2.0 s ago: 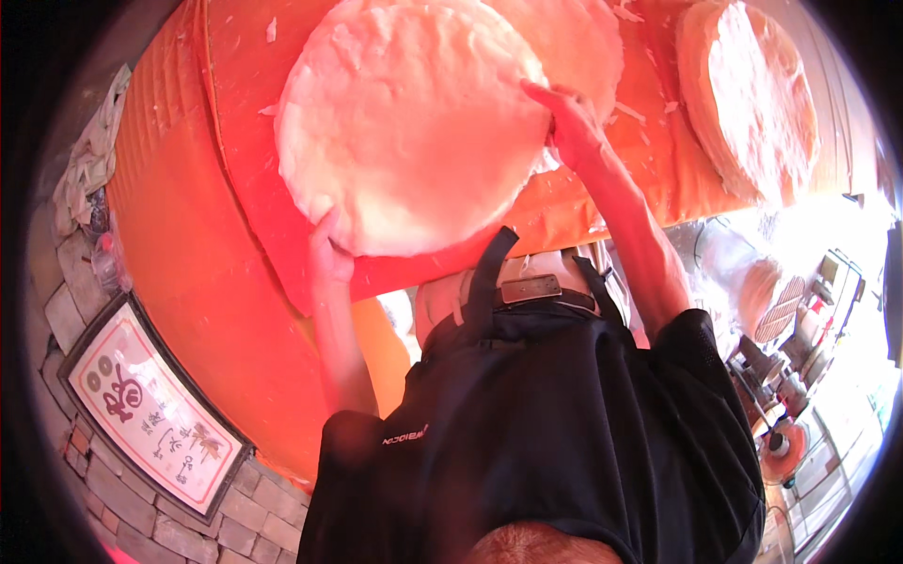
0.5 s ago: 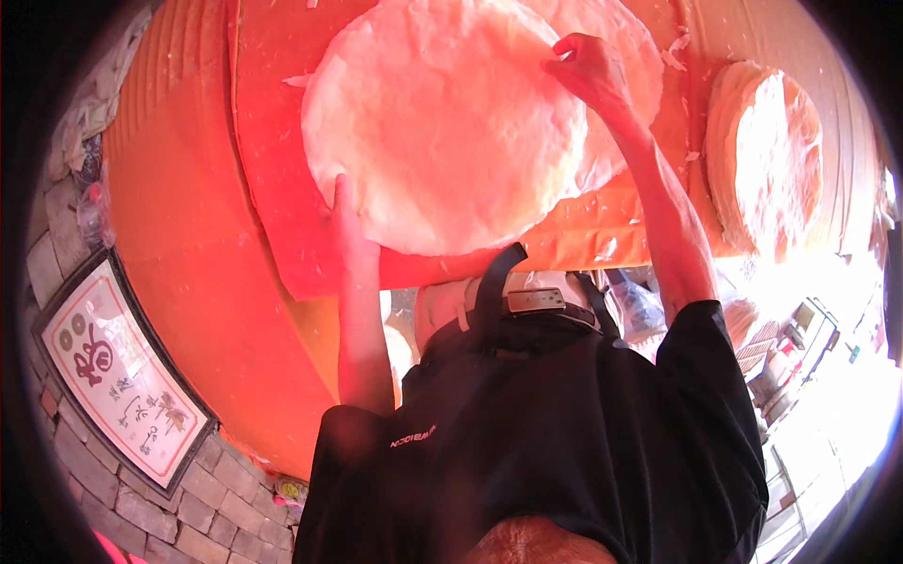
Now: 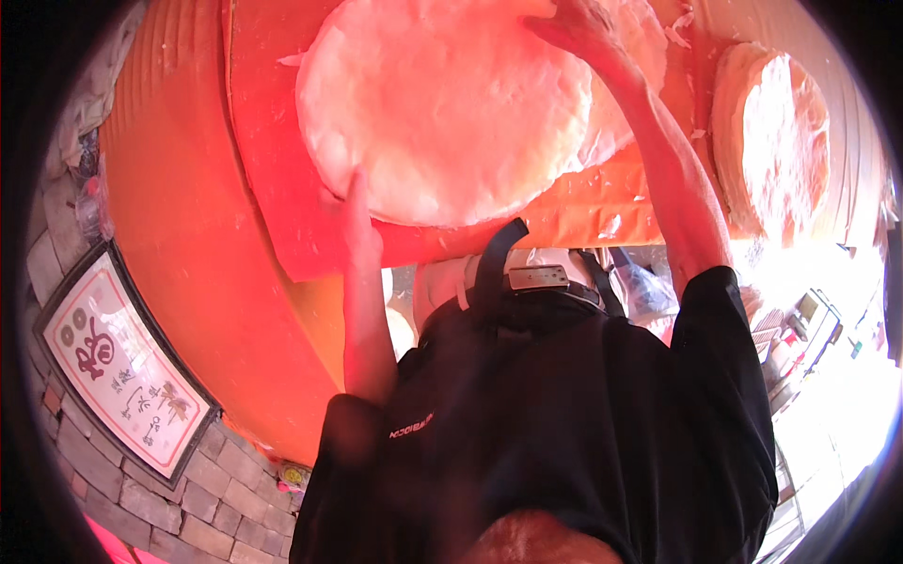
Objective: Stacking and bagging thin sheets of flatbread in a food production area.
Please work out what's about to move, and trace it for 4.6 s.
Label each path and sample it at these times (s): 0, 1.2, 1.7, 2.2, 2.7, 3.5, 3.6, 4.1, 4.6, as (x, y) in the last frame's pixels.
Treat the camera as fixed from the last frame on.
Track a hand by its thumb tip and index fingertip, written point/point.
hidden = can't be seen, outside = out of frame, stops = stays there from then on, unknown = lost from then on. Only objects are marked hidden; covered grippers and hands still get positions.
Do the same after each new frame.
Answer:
round flatbread sheets: (443, 99) (424, 124) (422, 136) (689, 123) (766, 159) (761, 155) (765, 157) hidden hidden
thick stack of flatbread: (772, 144) (772, 144) (772, 144) (772, 144) (772, 144) (772, 144) (738, 137) (763, 160) (786, 177)
left hand: (352, 162)/(336, 164) (310, 183)/(312, 170) (324, 207)/(318, 185) (458, 99)/(434, 60) (741, 96)/(732, 68) (727, 88)/(701, 62) (738, 94)/(713, 72) (748, 103)/(719, 76) (662, 158)/(646, 138)
right hand: (527, 20)/outside (521, 62)/(531, 67) (494, 74)/(510, 62) (806, 137)/(796, 105) (816, 190)/(811, 191) (817, 189)/(807, 169) (814, 195)/(803, 174) (809, 184)/(795, 161) (833, 241)/(831, 225)

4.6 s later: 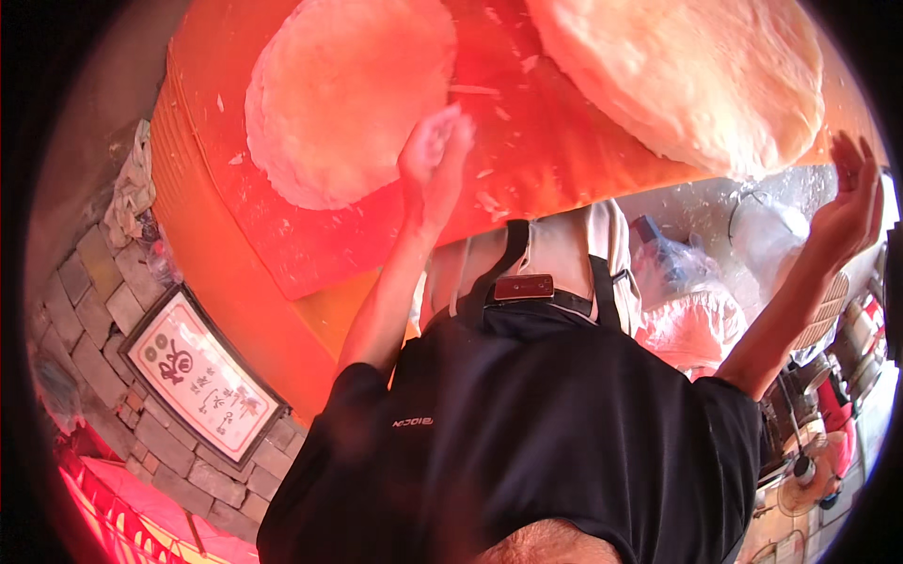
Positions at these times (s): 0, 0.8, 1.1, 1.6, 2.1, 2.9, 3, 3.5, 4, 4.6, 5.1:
round flatbread sheets: (350, 93) (264, 171) (327, 151) (349, 118) (345, 121) (293, 99) (264, 81) (290, 154) (297, 155) (269, 143) (327, 170)
left hand: (458, 127)/(452, 112) (355, 200)/(386, 198) (298, 212)/(302, 199) (330, 155)/(344, 135) (303, 184)/(323, 164) (301, 197)/(315, 183) (301, 213)/(308, 203) (307, 206)/(312, 202) (279, 207)/(285, 187) (290, 212)/(306, 195) (289, 222)/(294, 202)
right hand: (861, 161)/(852, 134) (269, 106)/(276, 108) (422, 113)/(435, 117) (370, 175)/(359, 164) (381, 167)/(376, 164) (348, 96)/(306, 85) (302, 117)/(264, 111) (319, 172)/(309, 172) (324, 210)/(296, 186) (298, 175)/(293, 174) (353, 201)/(375, 164)

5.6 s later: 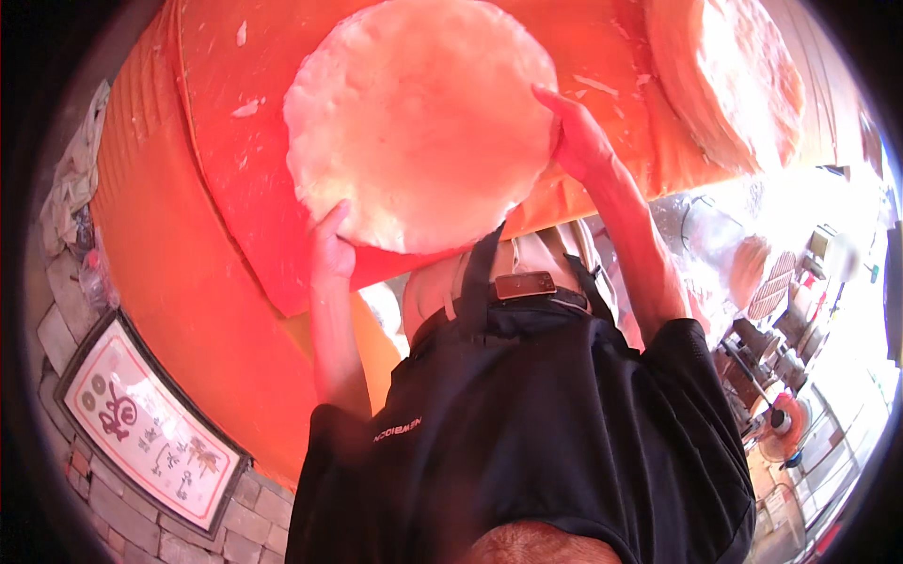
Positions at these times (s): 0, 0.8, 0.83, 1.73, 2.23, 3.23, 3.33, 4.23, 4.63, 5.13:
round flatbread sheets: (420, 124) (764, 99) (756, 93) (769, 106) (769, 106) hidden hidden hidden hidden hidden
thick stack of flatbread: (727, 78) (727, 78) (727, 78) (727, 78) (727, 78) (714, 67) (713, 69) (712, 59) stops
white cloth cover: hidden (676, 324) (676, 324) (676, 324) (676, 324) (676, 324) (676, 324) (666, 319) (642, 314) (662, 343)
left hand: (340, 206)/(333, 185) (686, 13)/outside (697, 19)/outside (725, 20)/outside (719, 57)/(732, 31) outside (667, 1)/outside outside (744, 73)/(743, 38) (733, 67)/(727, 31)
right hand: (535, 94)/(513, 103) (823, 132)/(817, 121) (816, 130)/(811, 124) (784, 125)/(807, 123) (743, 126)/(760, 109) (782, 92)/(771, 84) (774, 92)/(774, 91) (726, 288)/(718, 293) (694, 320)/(678, 328) (725, 363)/(717, 364)

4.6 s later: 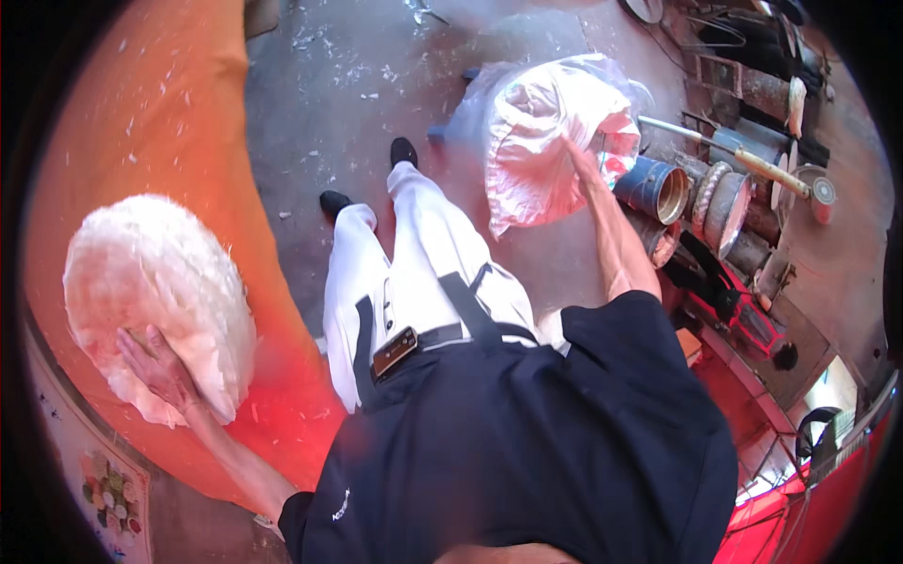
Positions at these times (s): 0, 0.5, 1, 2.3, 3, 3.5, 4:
thick stack of flatbread: (158, 307) (158, 307) (158, 307) (158, 307) (198, 303) (199, 309) (196, 313)
white cloth cover: (553, 141) (589, 159) (627, 1) outside stops
left hand: (150, 327)/(121, 329) (153, 318)/(127, 319) (153, 314)/(127, 313) (151, 397)/(137, 397) (223, 399)/(234, 370) stops
right hand: (563, 137)/(574, 142) (657, 123)/(653, 124) outside (166, 180)/(209, 199) (182, 147)/(225, 188) (206, 166)/(232, 200) (162, 209)/(210, 207)

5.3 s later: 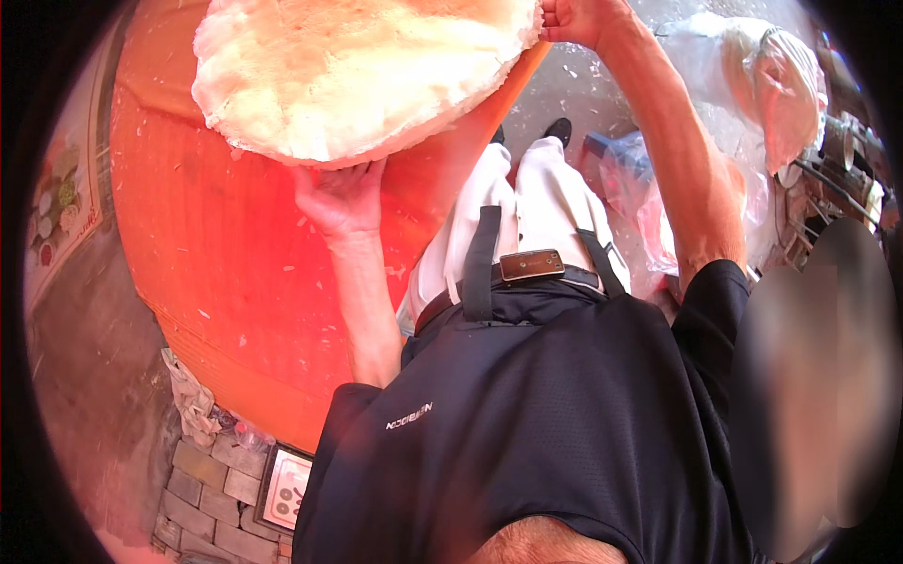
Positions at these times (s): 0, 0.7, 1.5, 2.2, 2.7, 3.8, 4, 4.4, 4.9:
thick stack of flatbread: (367, 63) (361, 41) (424, 94) (457, 67) (515, 84) (558, 133) (551, 127) (551, 130) (607, 152)
left hand: (293, 157)/(327, 124) (285, 149)/(292, 111) (285, 202)/(306, 162) unknown
right hand: outside outside (584, 66)/(556, 57) (569, 61)/(547, 40) (583, 79)/(571, 53) (675, 148)/(659, 116) (680, 142)/(652, 115) (702, 100)/(644, 84) (715, 166)/(675, 140)

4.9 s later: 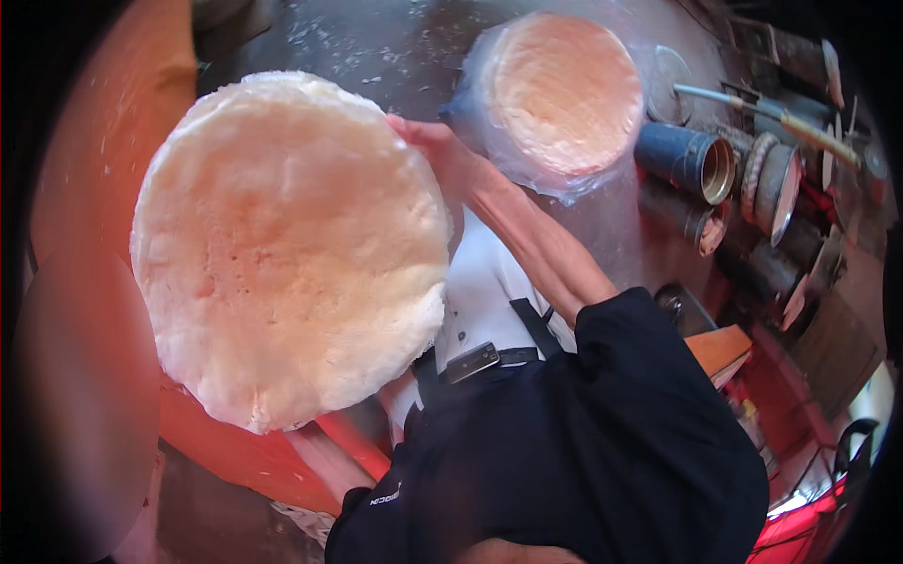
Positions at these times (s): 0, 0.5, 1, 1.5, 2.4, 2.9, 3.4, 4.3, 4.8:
thick stack of flatbread: (289, 251) (521, 127) (550, 108) (562, 100) (546, 85) (528, 87) (546, 110) (569, 100) (569, 100)
clear plastic bag: (547, 110) (547, 110) (547, 110) (547, 110) (566, 178) (536, 188) (536, 188) (518, 181) (530, 185)
left hand: (302, 206)/(319, 173) (391, 103)/(408, 81) (478, 64)/(483, 54) (492, 69)/(489, 62) (504, 68)/(501, 61) (462, 29)/(466, 29) (449, 45)/(462, 43) (473, 129)/(470, 133) (486, 157)/(496, 157)
right hand: (388, 118)/(342, 144) (661, 135)/(630, 119) (644, 114)/(628, 102) (648, 108)/(625, 94) (618, 184)/(608, 181) (604, 131)/(589, 123) (637, 170)/(610, 145) (605, 189)/(594, 183) (611, 199)/(596, 190)

